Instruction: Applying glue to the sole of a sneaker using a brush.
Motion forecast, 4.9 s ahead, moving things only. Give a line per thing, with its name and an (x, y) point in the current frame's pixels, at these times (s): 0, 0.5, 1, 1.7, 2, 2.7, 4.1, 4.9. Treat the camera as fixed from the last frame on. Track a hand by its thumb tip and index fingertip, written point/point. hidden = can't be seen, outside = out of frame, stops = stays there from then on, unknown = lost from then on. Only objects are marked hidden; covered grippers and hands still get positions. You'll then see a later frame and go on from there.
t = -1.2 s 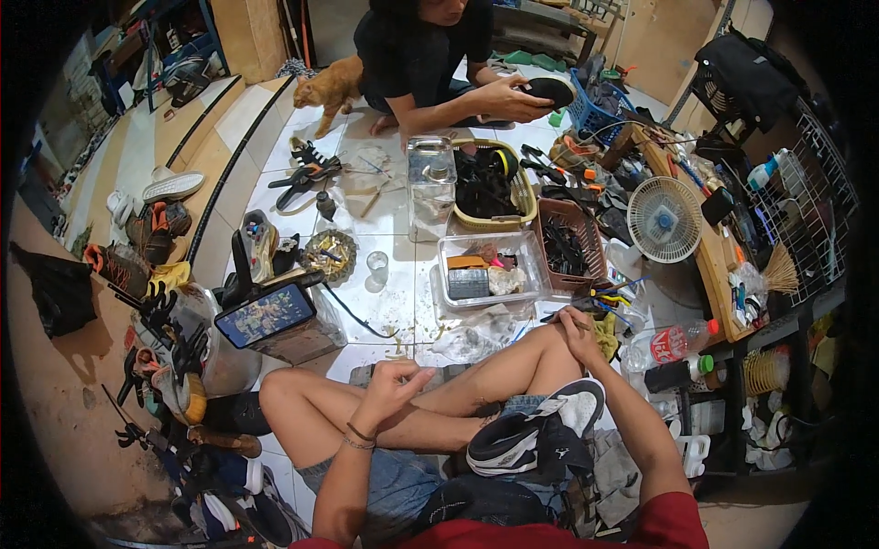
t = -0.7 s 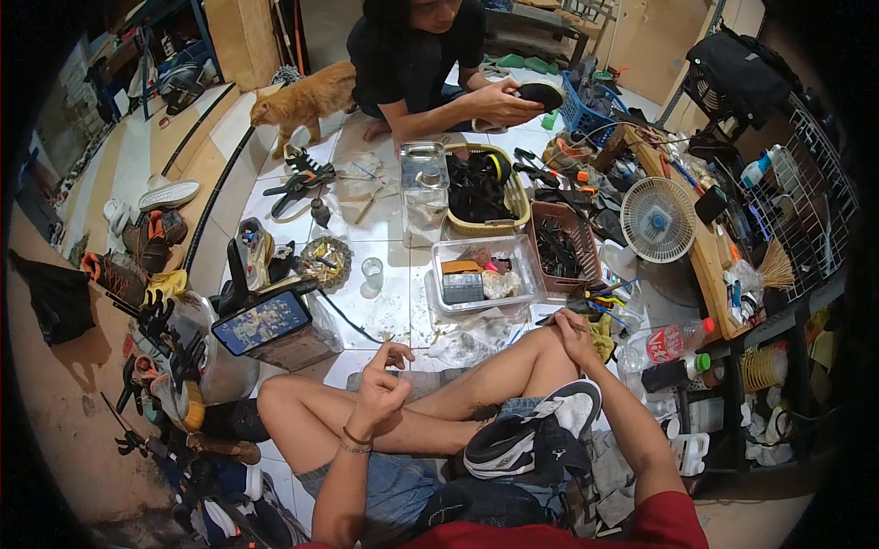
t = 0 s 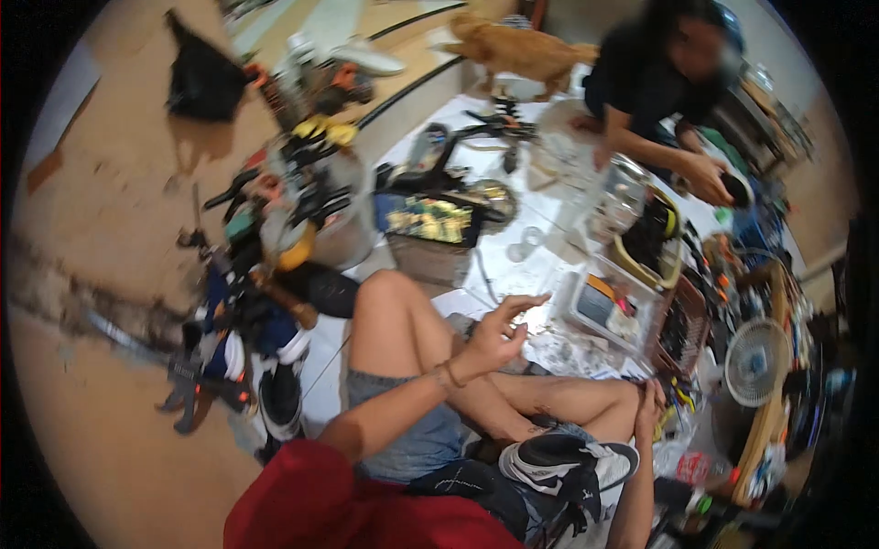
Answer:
left hand: (526, 326)/(530, 302) (521, 319)/(523, 316) (510, 321)/(523, 319) (524, 311)/(521, 311) (524, 313)/(522, 310) (537, 344)/(545, 343) (541, 370)/(553, 358) (525, 349)/(539, 341)

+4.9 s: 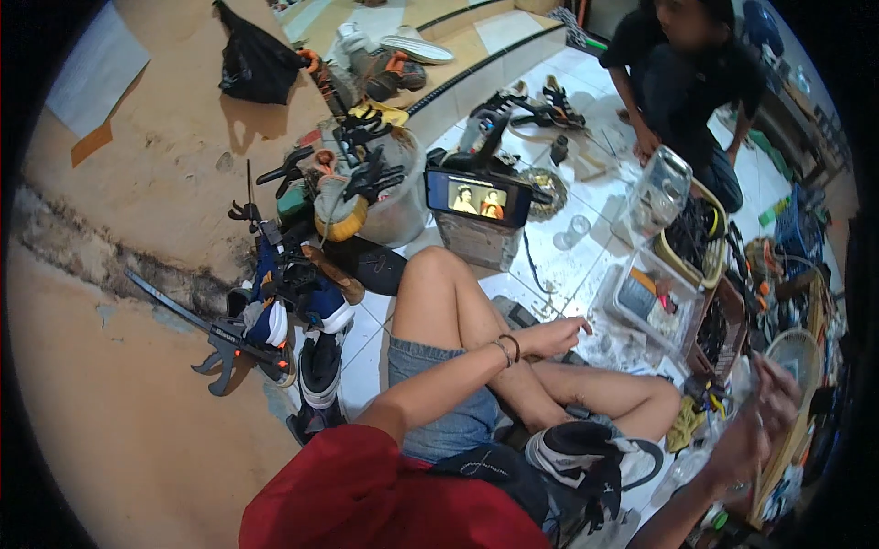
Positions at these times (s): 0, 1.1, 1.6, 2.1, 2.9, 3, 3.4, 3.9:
black sneaker with three white stripes: (497, 104) (497, 104) (497, 104) (497, 104) (522, 87) (523, 81) (523, 11) (689, 203)
left hand: (575, 340)/(590, 333) (476, 9)/(482, 28) (478, 113)/(473, 115) (479, 119)/(473, 112) (496, 111)/(489, 94) (495, 102)/(492, 91) (476, 34)/(480, 48) (583, 228)/(598, 237)
right hand: (759, 413)/(768, 374) (729, 527)/(740, 507) (636, 430)/(625, 419) (640, 422)/(628, 417) (639, 414)/(628, 402) (635, 419)/(626, 409) (637, 409)/(635, 398) (582, 319)/(620, 270)

